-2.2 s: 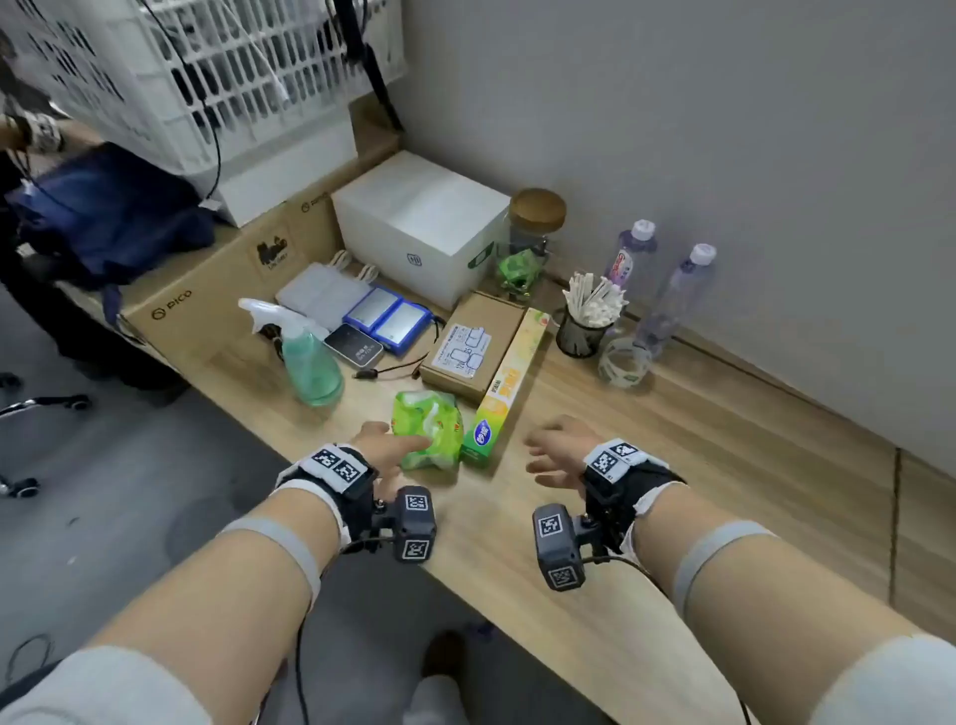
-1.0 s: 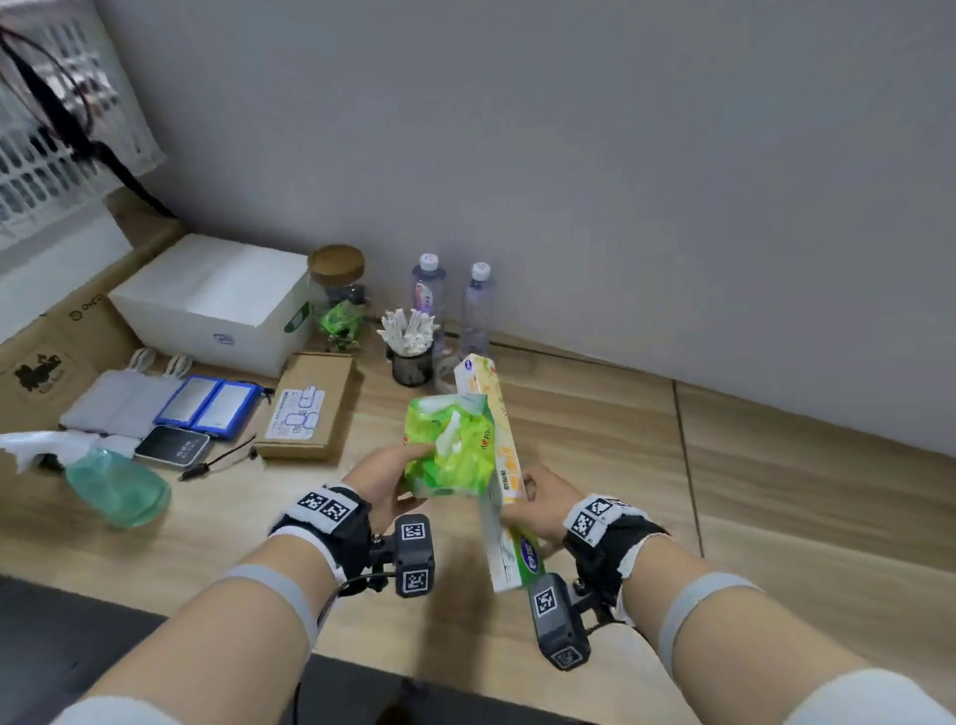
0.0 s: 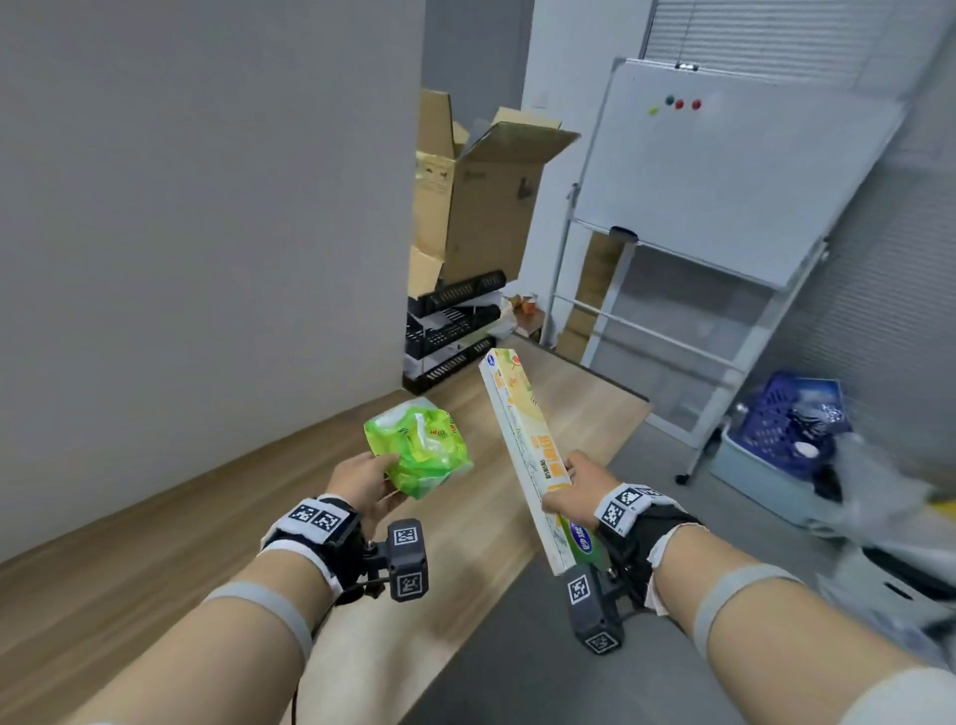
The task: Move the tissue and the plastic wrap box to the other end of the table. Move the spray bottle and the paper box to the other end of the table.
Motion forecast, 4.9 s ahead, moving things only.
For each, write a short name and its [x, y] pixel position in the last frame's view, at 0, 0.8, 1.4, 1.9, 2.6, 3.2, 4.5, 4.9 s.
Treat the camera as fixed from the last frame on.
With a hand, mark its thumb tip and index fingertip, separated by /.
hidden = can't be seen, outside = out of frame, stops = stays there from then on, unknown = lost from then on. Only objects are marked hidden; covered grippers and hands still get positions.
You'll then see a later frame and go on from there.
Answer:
green tissue pack: [418, 445] [503, 389] [501, 384] [503, 356] stops
long yellow plastic wrap box: [532, 456] [572, 367] [555, 349] [545, 349] stops
left hand: [400, 457]/[403, 454] [495, 393]/[492, 393] [511, 393]/[490, 387] [526, 370]/[510, 364] [472, 371]/[467, 364] outside unknown
right hand: [545, 503]/[553, 478] [594, 389]/[592, 382] [576, 362]/[574, 354] [562, 365]/[559, 351] [505, 341]/[497, 327] [327, 546]/[308, 551] unknown

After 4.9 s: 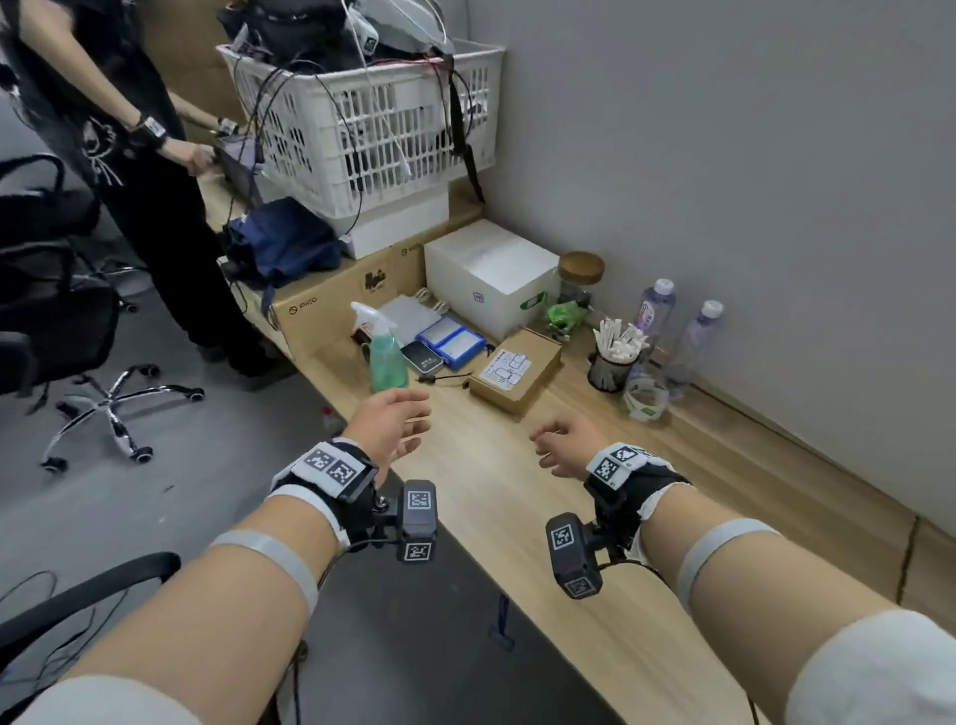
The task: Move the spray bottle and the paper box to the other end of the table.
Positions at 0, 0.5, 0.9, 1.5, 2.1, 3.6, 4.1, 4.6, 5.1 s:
green spray bottle: [384, 356] [384, 356] [384, 355] [432, 389] [472, 400] outside outside hidden hidden
brown paper box with white label: [515, 369] [515, 369] [514, 365] [508, 394] [529, 431] hidden hidden hidden hidden
left hand: [420, 408]/[427, 399] [413, 378]/[396, 374] [407, 358]/[377, 350] [448, 399]/[435, 381] [485, 414]/[479, 392] outside unknown
right hand: [542, 441]/[535, 445] [512, 401]/[514, 400] [502, 387]/[543, 394] [493, 411]/[531, 417] [513, 432]/[542, 455] unknown

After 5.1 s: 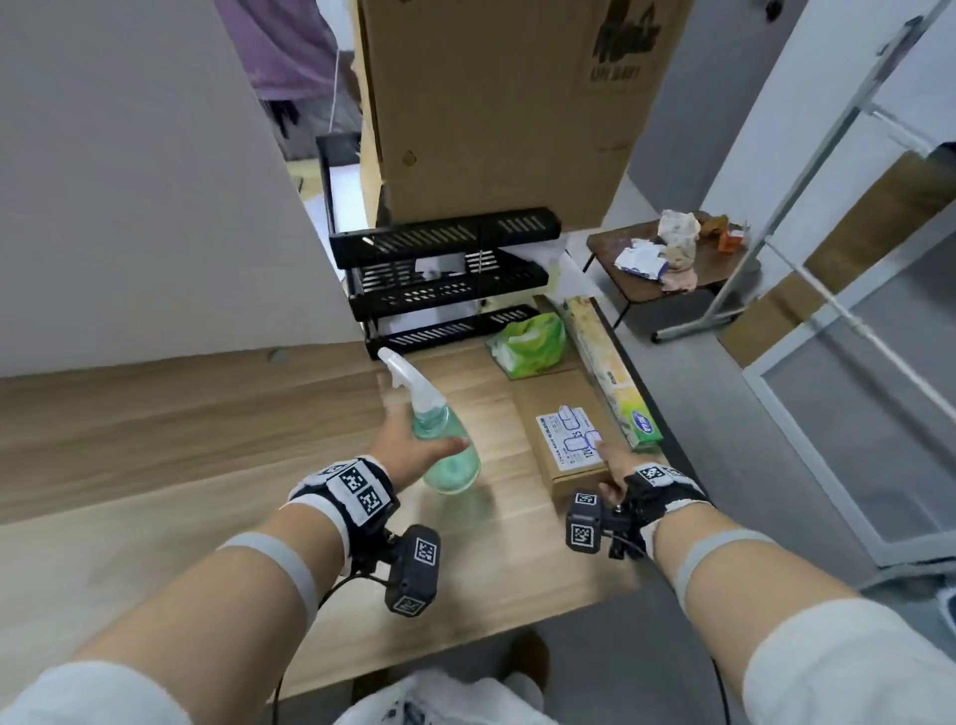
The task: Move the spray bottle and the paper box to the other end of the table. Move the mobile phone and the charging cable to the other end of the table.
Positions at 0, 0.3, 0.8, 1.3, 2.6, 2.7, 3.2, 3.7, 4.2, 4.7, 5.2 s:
green spray bottle: [439, 431] [441, 422] [461, 369] [463, 338] hidden hidden hidden hidden hidden hidden hidden
left hand: [468, 445]/[443, 417] [466, 435]/[436, 409] [484, 383]/[459, 367] [473, 362]/[435, 342] outside outside outside outside outside outside outside
right hand: [591, 442]/[600, 466] [601, 465]/[606, 462] [562, 415]/[569, 423] [564, 411]/[566, 415] outside outside outside outside outside outside outside

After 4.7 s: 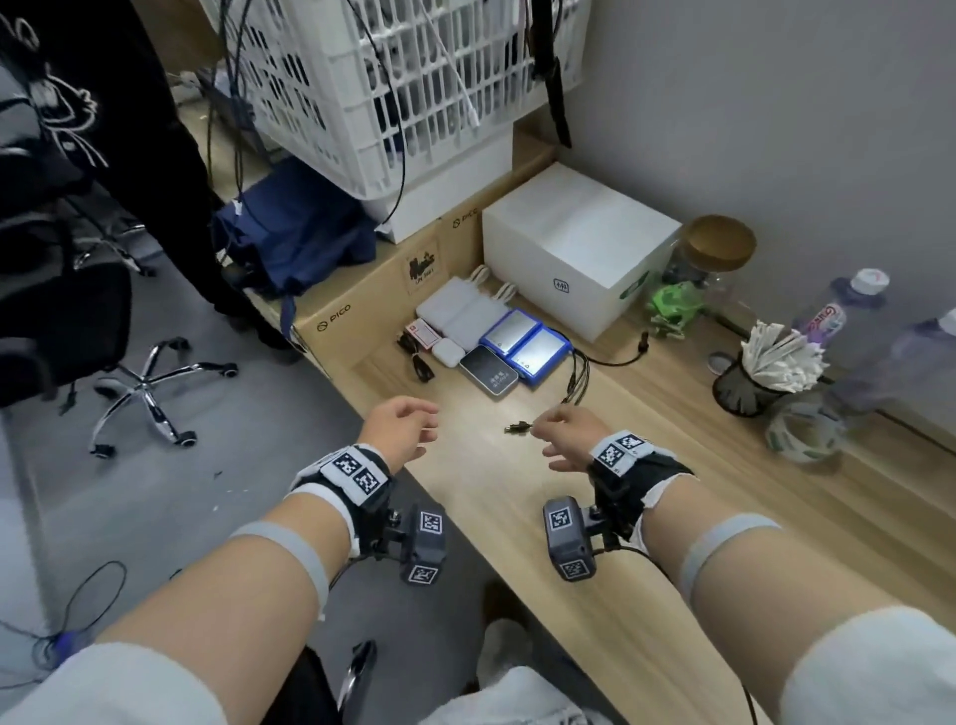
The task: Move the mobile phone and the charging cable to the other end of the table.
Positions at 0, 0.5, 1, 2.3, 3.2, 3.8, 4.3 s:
black mobile phone: [488, 371] [482, 364] [471, 390] outside hidden hidden hidden
coiled black charging cable: [415, 357] [416, 354] [406, 364] outside hidden hidden hidden
left hand: [423, 416]/[437, 412] [429, 374]/[421, 350] [419, 387]/[407, 379] outside unknown
right hand: [536, 429]/[535, 429] [481, 400]/[487, 369] [471, 412]/[485, 373] outside unknown

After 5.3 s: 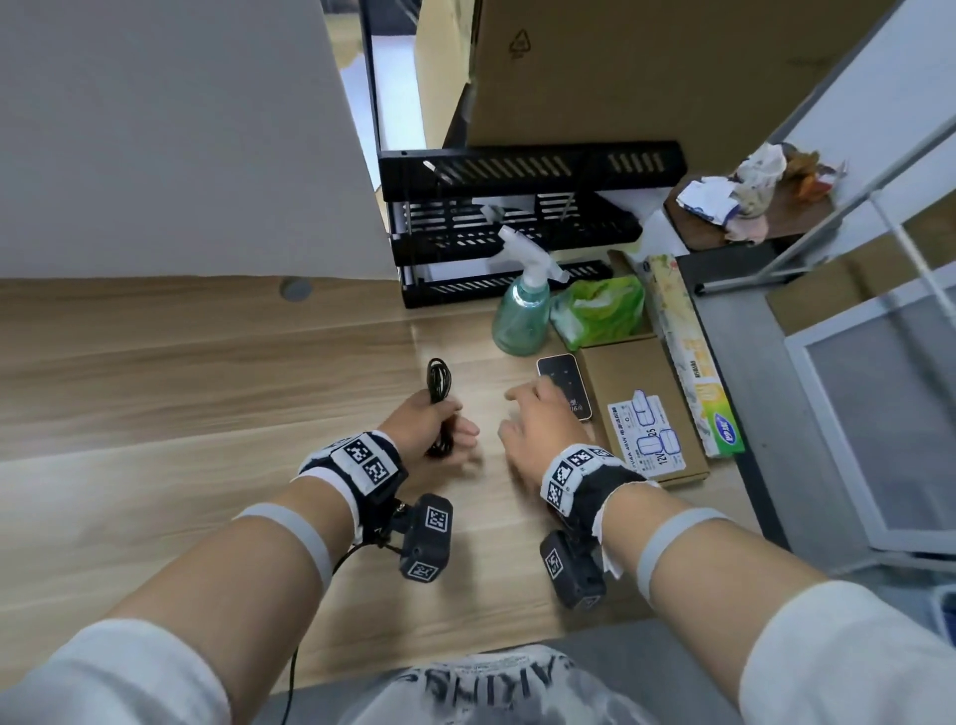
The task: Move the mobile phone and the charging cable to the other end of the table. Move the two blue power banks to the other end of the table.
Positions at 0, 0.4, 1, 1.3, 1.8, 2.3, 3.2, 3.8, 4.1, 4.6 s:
coiled black charging cable: [439, 404] [487, 410] [518, 375] [519, 406] stops
left hand: [453, 400]/[460, 412] [494, 404]/[496, 417] [409, 432]/[417, 426] [163, 507]/[191, 510] unknown
right hand: [505, 420]/[508, 396] [483, 421]/[486, 401] [493, 408]/[497, 397] [296, 469]/[315, 464] outside unknown

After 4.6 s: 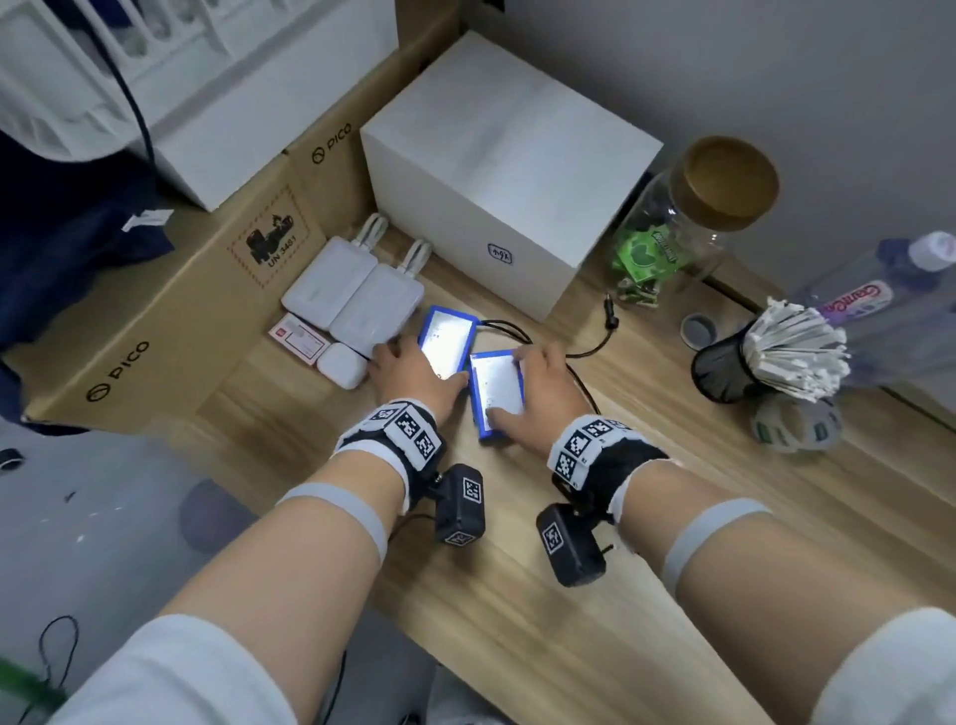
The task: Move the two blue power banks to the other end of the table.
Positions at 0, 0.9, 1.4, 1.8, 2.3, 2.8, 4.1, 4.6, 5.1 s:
blue power bank with cord: [445, 344] [544, 463] outside outside outside outside outside outside outside
blue power bank with cord: [497, 392] [646, 529] outside hidden hidden outside outside outside outside
left hand: [465, 378]/[410, 342] [610, 515]/[531, 467] outside unknown
right hand: [490, 414]/[516, 355] [645, 573]/[641, 555] outside unknown

